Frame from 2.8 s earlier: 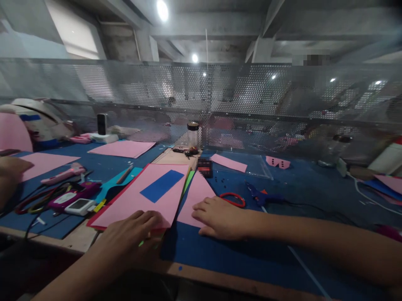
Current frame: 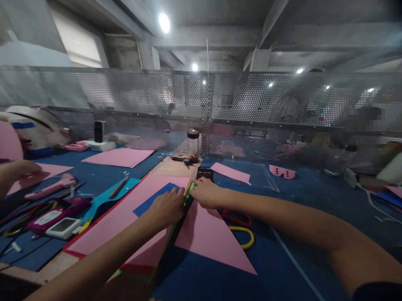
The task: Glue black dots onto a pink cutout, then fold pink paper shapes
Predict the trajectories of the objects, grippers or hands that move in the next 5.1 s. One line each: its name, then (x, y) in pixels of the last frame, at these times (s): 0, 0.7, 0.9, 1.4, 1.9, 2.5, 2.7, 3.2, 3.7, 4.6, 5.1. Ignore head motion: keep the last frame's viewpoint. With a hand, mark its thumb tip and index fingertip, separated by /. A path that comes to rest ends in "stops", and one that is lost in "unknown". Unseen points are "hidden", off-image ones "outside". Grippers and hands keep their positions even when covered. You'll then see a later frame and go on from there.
green paper sheet: (187, 192) (171, 231) (172, 232) (209, 194) stops
stack of colored paper sheets: (135, 217) (137, 217) (136, 217) (164, 190) stops
red and yellow scissors: (236, 228) (236, 228) (236, 228) (236, 228) (240, 226) (241, 211) (257, 190) (291, 178) (290, 181) (284, 181) (268, 178)
small pink paper strip: (231, 173) (231, 173) (231, 173) (231, 173) (231, 173) (231, 173) (231, 173) (233, 170) (226, 165) (223, 160) (224, 161)
left hand: (177, 209)/(183, 197) (175, 202)/(183, 194) (181, 202)/(183, 196) (184, 203)/(183, 207) (201, 211)/(194, 204) (195, 215)/(191, 202) (193, 210)/(191, 197) (233, 183)/(234, 175) (231, 177)/(230, 171) (229, 171)/(228, 164) (227, 192)/(228, 186)
right hand: (197, 197)/(194, 197) (195, 199)/(196, 198) (194, 199)/(194, 199) (226, 189)/(218, 188) (242, 224)/(239, 217) (252, 218)/(252, 212) (270, 197)/(267, 191) (298, 185)/(296, 181) (299, 188)/(294, 183) (294, 189)/(291, 185) (273, 182)/(274, 179)

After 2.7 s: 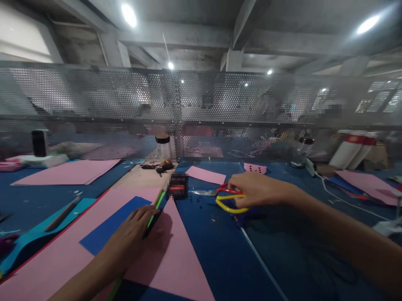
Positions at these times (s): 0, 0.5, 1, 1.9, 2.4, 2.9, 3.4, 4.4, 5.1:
red and yellow scissors: (223, 196) (257, 178) (258, 180) (254, 180) (242, 177) (237, 178) stops
small pink paper strip: (206, 176) (207, 174) (202, 168) (198, 164) stops
blue hot glue gun: hidden (240, 212) (240, 212) (240, 212) (240, 212) (240, 212) (240, 212) (242, 205) (246, 196)
left hand: (161, 227)/(160, 211) (207, 188)/(208, 179) (207, 181)/(207, 174) (204, 174)/(204, 168) (199, 200)/(201, 192) (189, 248)/(202, 223) (188, 256)/(202, 230) (187, 265)/(204, 242) (187, 262)/(204, 245)
right hand: (238, 201)/(235, 194) (265, 183)/(264, 179) (266, 186)/(263, 181) (263, 187)/(261, 182) (247, 181)/(248, 177) (241, 182)/(241, 178) (249, 197)/(247, 196) (251, 209)/(249, 204) (256, 201)/(253, 195)

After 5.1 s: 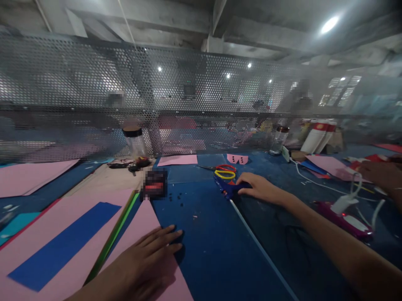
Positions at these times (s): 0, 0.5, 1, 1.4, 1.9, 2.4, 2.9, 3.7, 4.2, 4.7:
pink paper triangle: (144, 255) (144, 255) (144, 255) (144, 255) (144, 255) (154, 269) (150, 235) (168, 187) (195, 225) (196, 234)
blue hot glue gun: (229, 188) (251, 175) stops
left hand: (167, 270)/(185, 246) (166, 270)/(184, 249) (169, 269)/(184, 257) (155, 233)/(160, 230) (153, 230)/(157, 228) (154, 232)/(159, 231) (131, 231)/(150, 227) (152, 195)/(142, 170) (179, 263)/(181, 246) (180, 255)/(180, 257)
right hand: (238, 191)/(236, 186) (258, 178)/(257, 174) (261, 183)/(259, 178) (215, 227)/(203, 210) outside/(173, 298) outside (184, 228)/(175, 221) (216, 186)/(212, 187) (219, 225)/(218, 230) (220, 241)/(220, 247)

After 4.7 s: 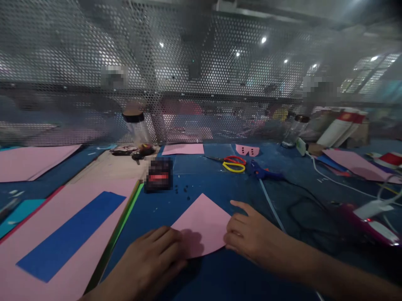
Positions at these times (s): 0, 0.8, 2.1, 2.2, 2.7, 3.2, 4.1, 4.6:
left hand: (188, 256)/(188, 256) (178, 252)/(183, 255) (178, 255)/(180, 256) (178, 256)/(180, 257) (177, 256)/(178, 258) (179, 264)/(176, 257) (179, 247)/(174, 258) (180, 248)/(172, 259)
right hand: (230, 241)/(230, 246) (228, 252)/(229, 249) (229, 251)/(235, 250) (228, 250)/(234, 250) (230, 249)/(235, 248) (230, 248)/(235, 248) (227, 253)/(231, 249) (224, 253)/(229, 249)

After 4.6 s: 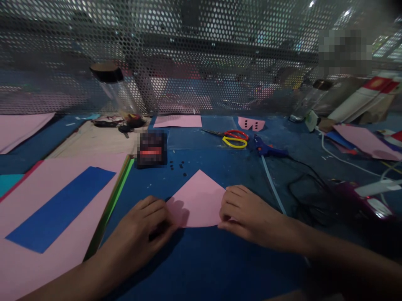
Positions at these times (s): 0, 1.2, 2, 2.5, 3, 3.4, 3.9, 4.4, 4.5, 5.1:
left hand: (176, 222)/(168, 231) (169, 222)/(154, 231) (154, 223)/(145, 230) (146, 227)/(136, 231) (139, 230)/(131, 232) (171, 224)/(167, 225) (189, 221)/(186, 229) (188, 220)/(186, 229) (190, 220)/(185, 229) (195, 218)/(187, 225)
right hand: (220, 227)/(225, 223) (222, 219)/(230, 221) (221, 219)/(230, 221) (222, 220)/(229, 220) (223, 220)/(230, 220) (222, 221)/(230, 220) (221, 221)/(229, 221) (220, 219)/(225, 222) (219, 219)/(225, 221) (214, 221)/(221, 220)

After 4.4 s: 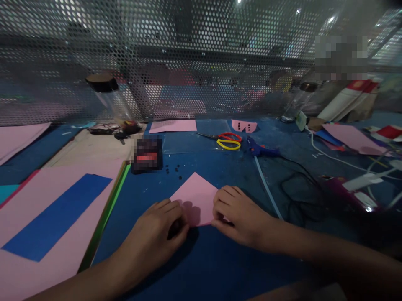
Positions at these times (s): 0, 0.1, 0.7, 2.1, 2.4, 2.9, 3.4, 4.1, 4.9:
left hand: (184, 222)/(182, 230) (186, 222)/(181, 230) (191, 220)/(184, 227) stops
right hand: (215, 219)/(220, 222) (214, 220)/(220, 221) (210, 221)/(216, 220) (229, 217)/(231, 217) (231, 216)/(234, 217) (234, 215)/(240, 218) (236, 215)/(243, 218) (242, 213)/(249, 216) (250, 211)/(256, 215)

